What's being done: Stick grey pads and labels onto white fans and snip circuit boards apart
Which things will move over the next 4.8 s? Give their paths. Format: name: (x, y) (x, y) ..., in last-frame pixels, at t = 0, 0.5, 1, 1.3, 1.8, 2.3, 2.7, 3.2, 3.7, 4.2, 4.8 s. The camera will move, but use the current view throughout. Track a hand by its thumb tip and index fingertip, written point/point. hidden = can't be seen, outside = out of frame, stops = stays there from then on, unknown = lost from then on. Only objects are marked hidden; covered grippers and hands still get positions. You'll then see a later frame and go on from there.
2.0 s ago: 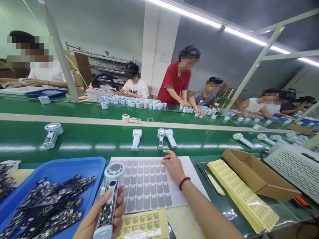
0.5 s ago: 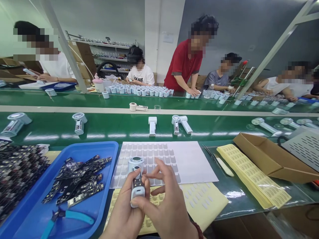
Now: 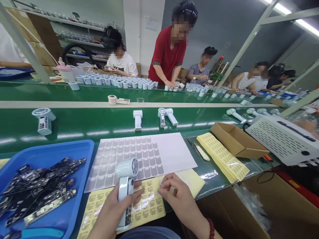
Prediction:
white handheld fan: (126, 189) (128, 188) (128, 186) (130, 174) (129, 163) (123, 118) (115, 117) stops
white handheld fan: (44, 121) (44, 121) (44, 121) (44, 121) (44, 121) (44, 121) (44, 121) (73, 99) (109, 156) (97, 181) (97, 181)
grey adhesive pad: hidden hidden hidden hidden hidden hidden hidden hidden (134, 187) (111, 198) (109, 196)
left hand: (141, 189)/(136, 182) (140, 190)/(136, 182) (142, 183)/(136, 178) (125, 166)/(133, 164) (131, 163)/(134, 158) (129, 126)/(128, 124) (108, 115)/(100, 112) (82, 111)/(80, 113) (117, 159)/(122, 159) (115, 166)/(115, 168) (113, 168)/(113, 169)
right hand: (160, 188)/(160, 193) (163, 196)/(162, 200) (159, 193)/(161, 199) (135, 196)/(137, 199) (136, 181)/(138, 185) (162, 152)/(159, 142) (158, 147)/(154, 141) (158, 145)/(154, 139) (140, 179)/(144, 158) (114, 199)/(123, 175) (114, 198)/(122, 176)

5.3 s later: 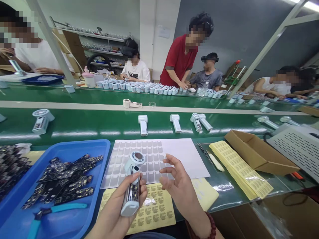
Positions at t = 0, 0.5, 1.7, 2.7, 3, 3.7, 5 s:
white handheld fan: (133, 184) (136, 190) (137, 162) (121, 122) stops
white handheld fan: (42, 121) (42, 121) (42, 121) hidden hidden (128, 169) (122, 181)
grey adhesive pad: hidden hidden hidden hidden hidden (138, 196) (127, 196)
left hand: (138, 176)/(140, 174) (150, 191)/(146, 183) (138, 160)/(143, 155) unknown
right hand: (158, 176)/(163, 158) (175, 210)/(171, 213) (149, 171)/(147, 174) (171, 158)/(165, 148) (170, 157)/(168, 148) (144, 190)/(154, 166) (131, 194)/(142, 171)

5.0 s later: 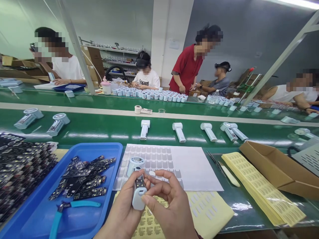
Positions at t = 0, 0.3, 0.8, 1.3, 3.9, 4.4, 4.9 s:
white handheld fan: (138, 183) (139, 181) (148, 194) (147, 195) (137, 127) stops
white handheld fan: (58, 123) (58, 123) (58, 123) (58, 123) (127, 118) (136, 174) (132, 181)
left hand: (144, 172)/(142, 174) (145, 173)/(141, 175) (159, 198)/(155, 188) (159, 202)/(152, 189) (122, 120)/(132, 121) (143, 172)/(142, 170) (139, 173)/(139, 173)
right hand: (144, 198)/(153, 176) (145, 201)/(152, 176) (177, 190)/(176, 191) (174, 197)/(173, 202) unknown

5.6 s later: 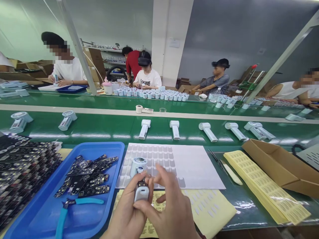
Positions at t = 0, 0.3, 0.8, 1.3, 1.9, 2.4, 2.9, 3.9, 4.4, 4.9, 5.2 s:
white handheld fan: (140, 181) (143, 182) (146, 187) (149, 185) (154, 185) (151, 176) (152, 164) (132, 124) stops
white handheld fan: (67, 119) (67, 119) (67, 119) (67, 119) (67, 119) (67, 119) (67, 119) (90, 119) (111, 110) (140, 166) (137, 175)
left hand: (146, 174)/(144, 174) (152, 185)/(149, 178) (161, 197)/(151, 183) (155, 182)/(153, 180) (152, 176)/(155, 179) (147, 167)/(151, 166) (158, 179)/(155, 163) (98, 119)/(93, 117) (115, 114)/(119, 111) (142, 161)/(147, 159) (143, 166)/(141, 169)
right hand: (140, 201)/(154, 165) (170, 182)/(170, 174) (176, 202)/(176, 207) (173, 190)/(172, 195) (168, 198)/(170, 203) (156, 195)/(159, 198) (170, 170)/(169, 177) unknown

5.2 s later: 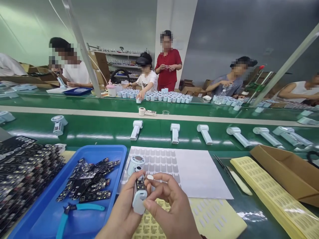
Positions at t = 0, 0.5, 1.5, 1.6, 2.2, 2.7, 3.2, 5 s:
white handheld fan: (138, 183) (135, 185) (147, 196) (147, 199) (151, 190) (147, 180) (140, 144) (141, 131)
white handheld fan: (59, 124) (59, 124) (59, 124) (59, 124) (59, 124) (59, 124) (59, 124) (130, 164)
left hand: (145, 172)/(142, 175) (142, 174)/(139, 178) (159, 198)/(152, 191) (161, 200)/(154, 193) (152, 181)/(154, 181) (145, 171)/(149, 168) (146, 153)/(143, 145) (134, 159)/(138, 159)
right hand: (145, 205)/(151, 180) (142, 204)/(147, 181) (179, 204)/(179, 209) (180, 211)/(179, 217) (165, 214)/(168, 218) (151, 199)/(152, 201) (174, 158)/(172, 151) (168, 170)/(171, 156)

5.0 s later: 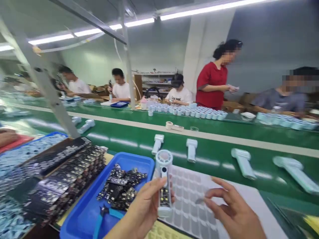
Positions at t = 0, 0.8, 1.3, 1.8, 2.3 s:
white handheld fan: (164, 183) (165, 208) (169, 211) (179, 231) (181, 235)
grey adhesive pad: (200, 200) (166, 234) (171, 232) hidden hidden
left hand: (167, 178)/(171, 180) (169, 195)/(171, 200) (170, 199)/(172, 201) (196, 238)/(186, 223) outside/(187, 225)
right hand: (206, 204)/(209, 186) outside/(180, 200) outside/(183, 196) outside outside

